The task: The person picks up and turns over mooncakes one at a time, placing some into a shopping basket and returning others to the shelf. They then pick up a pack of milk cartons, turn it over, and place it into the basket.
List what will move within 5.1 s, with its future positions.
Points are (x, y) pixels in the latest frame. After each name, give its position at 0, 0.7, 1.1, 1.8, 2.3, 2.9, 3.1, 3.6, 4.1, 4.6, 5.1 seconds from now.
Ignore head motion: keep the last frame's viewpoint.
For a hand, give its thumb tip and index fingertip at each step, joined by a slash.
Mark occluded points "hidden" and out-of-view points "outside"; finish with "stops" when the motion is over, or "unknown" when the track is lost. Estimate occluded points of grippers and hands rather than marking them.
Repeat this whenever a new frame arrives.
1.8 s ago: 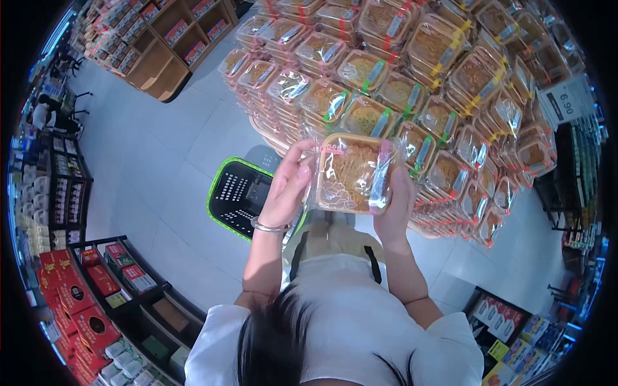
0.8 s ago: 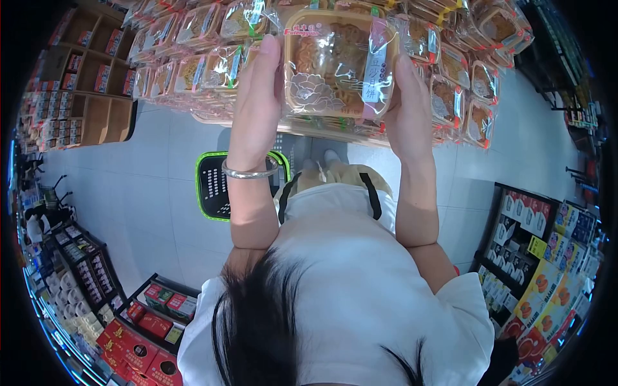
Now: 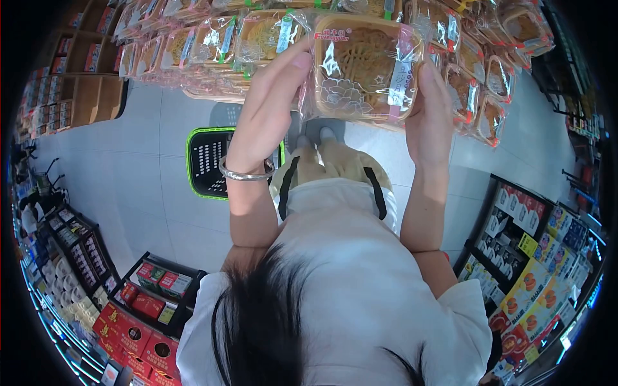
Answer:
packaged mooncake with pink label: (365, 69) (346, 77) (329, 76) (302, 78) (244, 87) (286, 79) (289, 87) (290, 91) (298, 80) (292, 70) (280, 49)
left hand: (298, 56)/(313, 40) (287, 69)/(299, 67) (270, 73)/(286, 67) (256, 58)/(285, 49) (238, 71)/(285, 84) (235, 68)/(261, 60) (236, 81)/(253, 74) (246, 101)/(245, 72) (258, 92)/(250, 61) (252, 93)/(244, 58) (278, 91)/(218, 35)
right hand: (424, 67)/(400, 44) (404, 75)/(378, 54) (386, 70)/(367, 51) (350, 86)/(342, 38) (356, 77)/(333, 60) (318, 96)/(308, 72) (323, 94)/(309, 86) (326, 84)/(309, 88) (344, 69)/(325, 66) (338, 57)/(316, 54) (311, 52)/(305, 35)

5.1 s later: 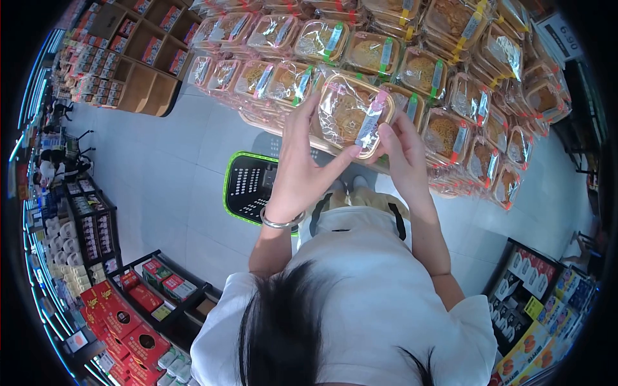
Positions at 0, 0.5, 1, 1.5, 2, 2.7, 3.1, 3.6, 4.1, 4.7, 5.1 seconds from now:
packaged mooncake with pink label: (353, 114) (311, 91) (272, 54) (265, 24) (269, 24) (268, 25) (263, 27) (263, 27) hidden hidden hidden
left hand: (354, 150)/(318, 95) (337, 121)/(283, 71) (292, 71)/(254, 39) (275, 35)/(244, 12) (285, 34)/(249, 13) (289, 35)/(250, 16) (273, 71)/(261, 56) (334, 191)/(334, 182) (331, 223)/(331, 212) (336, 242)/(334, 237) (348, 271)/(345, 272)
right hand: (381, 126)/(376, 109) (332, 99)/(333, 79) (310, 89)/(319, 63) (333, 107)/(331, 87) (339, 115)/(334, 100) (340, 136)/(336, 122) (352, 156)/(345, 141) (356, 190)/(353, 187) (352, 201)/(350, 203) (364, 237)/(368, 232) (381, 268)/(382, 268)

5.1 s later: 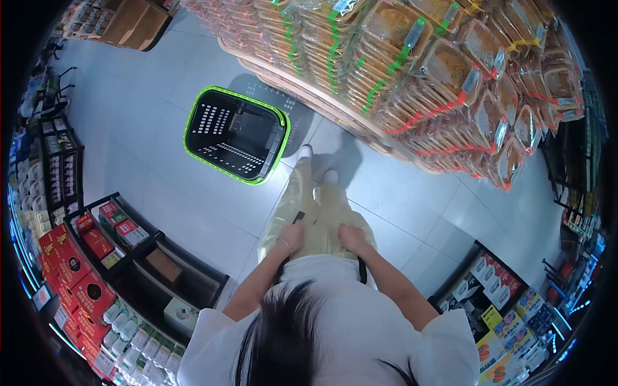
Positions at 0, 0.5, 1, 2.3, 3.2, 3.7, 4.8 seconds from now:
red and white six-pack of milk cartons: hidden hidden (350, 128) (351, 128) (335, 153) (327, 155) (328, 145)
left hand: (304, 230)/(300, 231) (301, 245)/(300, 244) (330, 130)/(328, 129) (341, 126)/(348, 115) (327, 158)/(330, 138) (318, 161)/(307, 140) (309, 135)/(317, 133)
right hand: (343, 234)/(343, 235) (326, 247)/(327, 250) (357, 138)/(356, 143) (355, 137)/(363, 124) (341, 164)/(349, 149) (346, 168)/(350, 138) (350, 143)/(342, 138)

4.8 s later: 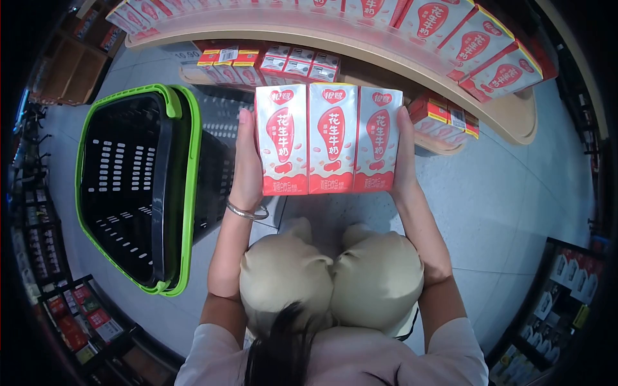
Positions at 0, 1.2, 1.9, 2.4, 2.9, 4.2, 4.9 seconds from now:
red and white six-pack of milk cartons: (328, 139) (314, 149) (341, 159) (347, 164) (360, 177) (319, 150) (315, 152)
left hand: (244, 112)/(279, 108) (233, 125)/(262, 118) (310, 190)/(293, 107) (320, 200)/(302, 117) (330, 209)/(316, 123) (254, 124)/(278, 121) (253, 124)/(279, 123)
right hand: (402, 108)/(366, 109) (389, 116)/(351, 115) (366, 118)/(326, 121) (371, 120)/(330, 122) unknown

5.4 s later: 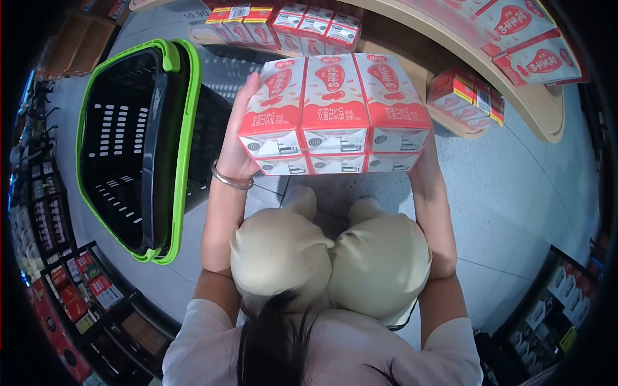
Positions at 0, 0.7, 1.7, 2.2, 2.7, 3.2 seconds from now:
red and white six-pack of milk cartons: (334, 116) (331, 115) (339, 101) (345, 106) (357, 103) (357, 112)
left hand: (248, 77)/(293, 76) (247, 83)/(283, 67) (263, 74)/(298, 69) (307, 114)/(262, 49) (321, 154)/(276, 56) (318, 163)/(271, 64)
right hand: (413, 89)/(388, 78) (406, 97)/(379, 89) (414, 91)/(392, 74) (429, 89)/(389, 82) (447, 132)/(416, 85) (455, 141)/(418, 83)

